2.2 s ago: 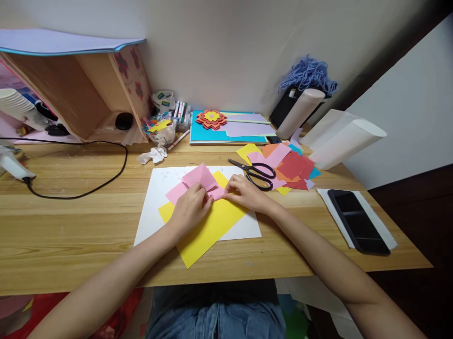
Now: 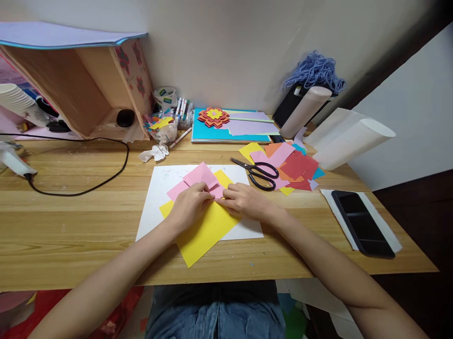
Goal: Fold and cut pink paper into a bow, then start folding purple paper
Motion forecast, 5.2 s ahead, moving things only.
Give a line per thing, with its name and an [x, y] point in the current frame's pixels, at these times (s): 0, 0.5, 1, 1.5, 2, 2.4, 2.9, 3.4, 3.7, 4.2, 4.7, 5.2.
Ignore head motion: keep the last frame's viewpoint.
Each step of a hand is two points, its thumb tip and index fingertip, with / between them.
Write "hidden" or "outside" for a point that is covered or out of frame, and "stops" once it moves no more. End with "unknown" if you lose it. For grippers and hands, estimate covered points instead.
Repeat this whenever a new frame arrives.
pink folded paper: [200, 182] [201, 182] [200, 182] [200, 182] [201, 182] [204, 179] [205, 180] [213, 200] [212, 200] [218, 186] [215, 186] [214, 183]
left hand: [211, 198]/[213, 202] [211, 198]/[214, 203] [211, 201]/[213, 204] [210, 203]/[211, 207] [210, 203]/[212, 208] [206, 197]/[210, 198] [204, 187]/[188, 165] [198, 187]/[197, 188] [195, 190]/[199, 191] [204, 182]/[200, 171] [208, 191]/[207, 194] [203, 196]/[202, 196]
right hand: [226, 202]/[221, 206] [236, 199]/[234, 205] [227, 185]/[221, 181] [216, 182]/[216, 179] [218, 183]/[219, 171] [219, 183]/[224, 168] [218, 190]/[213, 171] [224, 185]/[218, 181] [217, 200]/[220, 194] [220, 193]/[221, 188] [221, 199]/[216, 196] [214, 203]/[210, 203]

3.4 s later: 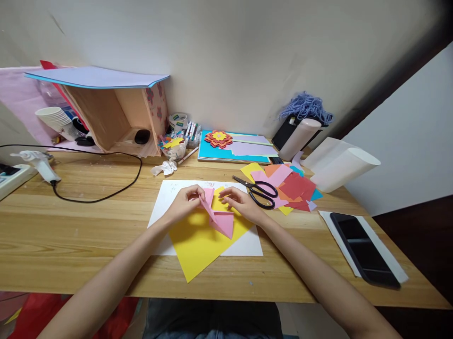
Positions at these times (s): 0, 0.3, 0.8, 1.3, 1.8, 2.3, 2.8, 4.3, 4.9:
pink folded paper: [217, 214] [216, 214] [221, 201] [219, 201] [218, 198] stops
left hand: [203, 200]/[203, 202] [201, 203]/[204, 204] [209, 196]/[206, 187] [212, 205]/[210, 208] [206, 210]/[206, 210] [202, 214]/[200, 215] [204, 213]/[198, 215] [212, 212]/[207, 210] [208, 214]/[210, 208]
right hand: [227, 201]/[221, 197] [220, 214]/[223, 209] [223, 208]/[223, 203] [223, 213]/[219, 210] [217, 217]/[213, 217] [214, 210]/[217, 213] [216, 210]/[218, 213] stops

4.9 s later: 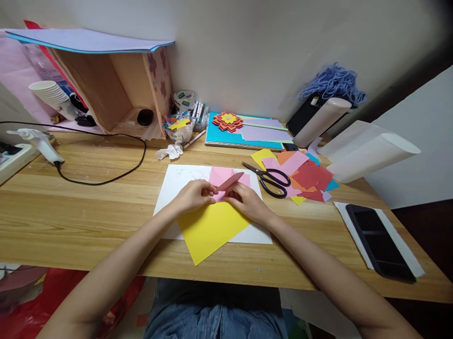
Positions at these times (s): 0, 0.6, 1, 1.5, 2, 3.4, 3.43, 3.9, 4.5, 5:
left hand: [216, 200]/[218, 195] [214, 197]/[215, 197] [213, 201]/[214, 197] [214, 198]/[213, 198] [210, 201]/[213, 198] [207, 201]/[214, 199] [208, 201]/[215, 199] [219, 199]/[215, 197] [220, 197]/[214, 197] [227, 200]/[213, 179]
right hand: [227, 197]/[227, 197] [227, 197]/[225, 196] [226, 198]/[222, 198] [225, 202]/[217, 200] [223, 204]/[211, 201] [229, 206]/[219, 206] [230, 206]/[219, 207] [235, 206]/[226, 209] [238, 207]/[228, 208] [244, 190]/[234, 188]

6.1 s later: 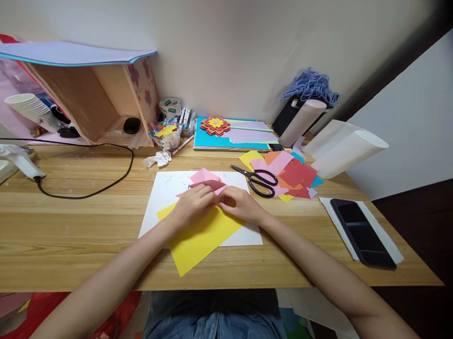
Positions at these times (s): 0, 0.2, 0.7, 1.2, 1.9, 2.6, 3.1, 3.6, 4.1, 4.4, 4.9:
left hand: [212, 199]/[215, 201] [215, 205]/[214, 204] [218, 209]/[213, 208] [218, 209]/[214, 209] [218, 207]/[211, 209] [216, 199]/[213, 193] stops
right hand: [222, 203]/[221, 204] [217, 203]/[220, 203] [237, 201]/[230, 195] [232, 200]/[229, 206] [226, 206]/[224, 209] [229, 199]/[231, 200] [229, 199]/[233, 201] [230, 199]/[233, 202] [238, 199]/[239, 201] [240, 194]/[241, 195] [228, 203]/[220, 206]

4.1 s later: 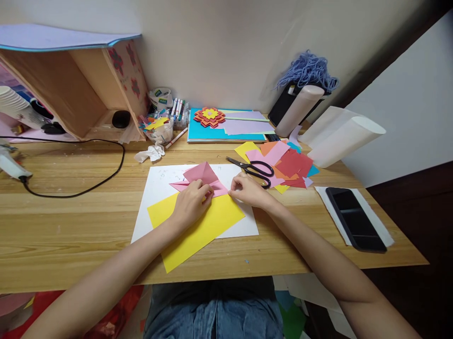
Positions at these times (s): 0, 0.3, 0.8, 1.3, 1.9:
left hand: [209, 194]/[210, 195] [209, 194]/[209, 196] [208, 194]/[211, 195] [209, 194]/[210, 196] [205, 185]/[192, 162]
right hand: [233, 192]/[234, 194] [235, 187]/[236, 187] [223, 196]/[215, 200] [233, 194]/[228, 200] [227, 186]/[220, 176]

